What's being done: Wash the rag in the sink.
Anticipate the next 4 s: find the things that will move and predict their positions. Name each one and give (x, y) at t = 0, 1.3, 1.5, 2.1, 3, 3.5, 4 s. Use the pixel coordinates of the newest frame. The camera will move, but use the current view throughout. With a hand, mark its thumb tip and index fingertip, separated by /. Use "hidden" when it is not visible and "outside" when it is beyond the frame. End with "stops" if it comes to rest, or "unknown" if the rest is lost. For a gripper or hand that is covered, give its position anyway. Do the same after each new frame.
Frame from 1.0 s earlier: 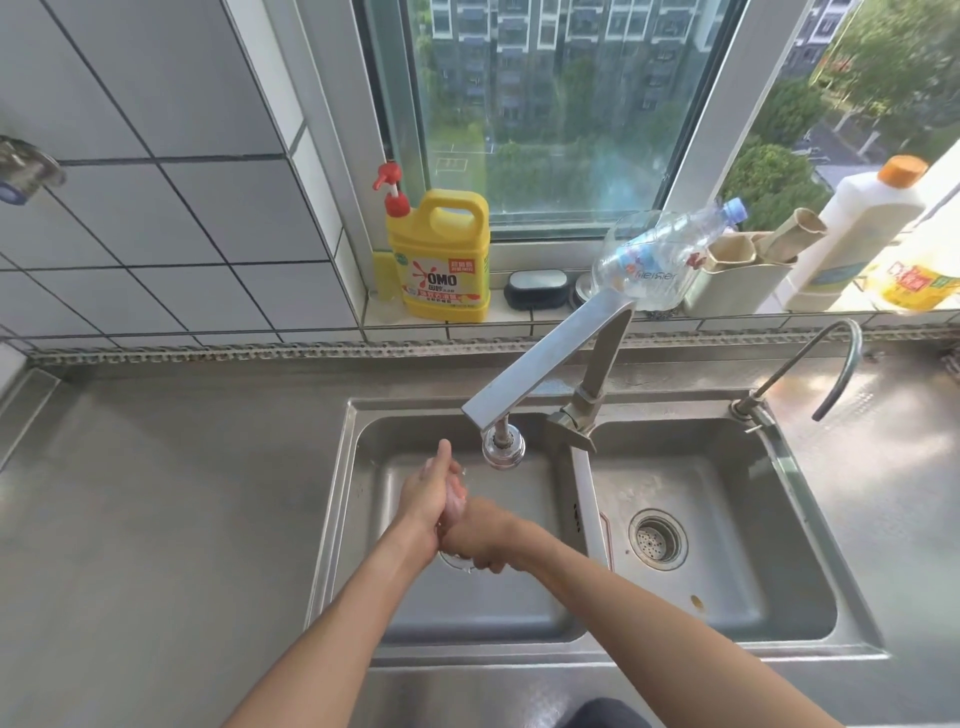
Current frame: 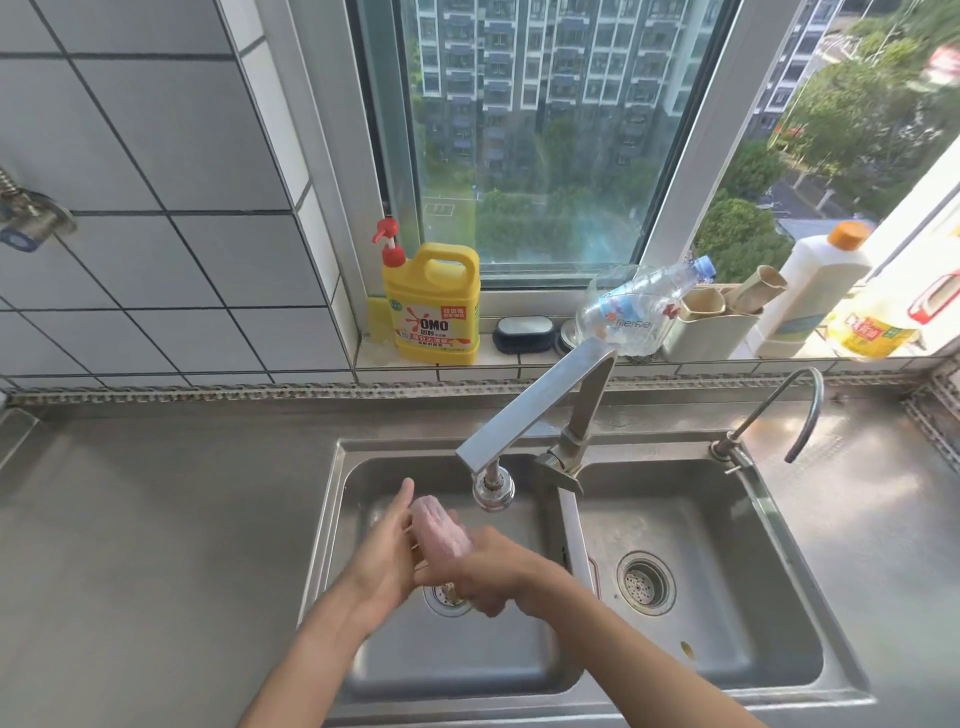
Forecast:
pink and green rag: (439, 533) hidden hidden (423, 510) (402, 536) (413, 535) (424, 534)
left hand: (413, 478)/(453, 521) (413, 507)/(432, 513) (408, 512)/(431, 522) (401, 429)/(427, 469) (399, 457)/(416, 476) (404, 497)/(431, 518) (428, 457)/(433, 479)
right hand: (416, 576)/(448, 569) (440, 575)/(438, 575) (455, 585)/(443, 576) (393, 567)/(428, 565) (390, 571)/(408, 565) (428, 579)/(422, 577) (408, 572)/(436, 572)

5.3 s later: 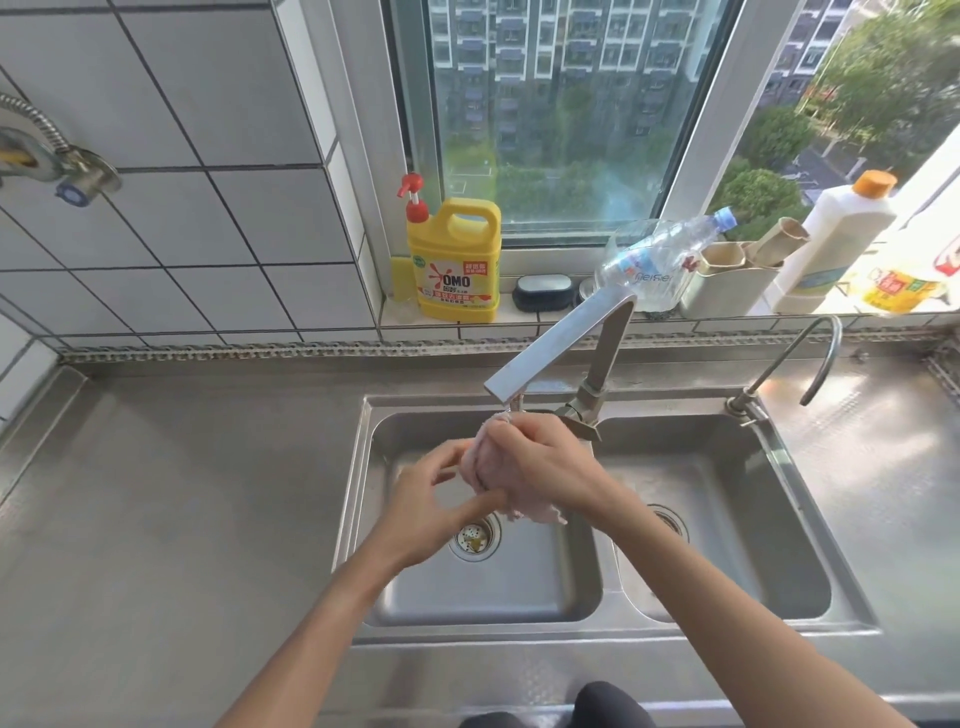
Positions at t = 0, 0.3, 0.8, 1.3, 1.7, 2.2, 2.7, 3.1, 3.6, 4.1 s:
pink and green rag: (502, 468) (495, 489) (491, 502) (565, 469) (541, 456) (547, 419) (556, 387) (595, 360) (571, 344) (574, 345)
left hand: (506, 497)/(495, 452) (466, 463)/(488, 469) (471, 468)/(463, 492) (534, 469)/(531, 462) (548, 461)/(541, 411) (544, 356)/(542, 365) (543, 420)/(531, 351) (542, 352)/(561, 297) (519, 319)/(498, 303) (556, 353)/(539, 346)
right hand: (495, 425)/(492, 472) (508, 402)/(533, 435) (534, 486)/(567, 474) (561, 469)/(585, 432) (571, 398)/(578, 416) (606, 363)/(538, 396) (606, 354)/(584, 349) (617, 294)/(609, 268) (583, 300)/(595, 268) (594, 298)/(609, 306)

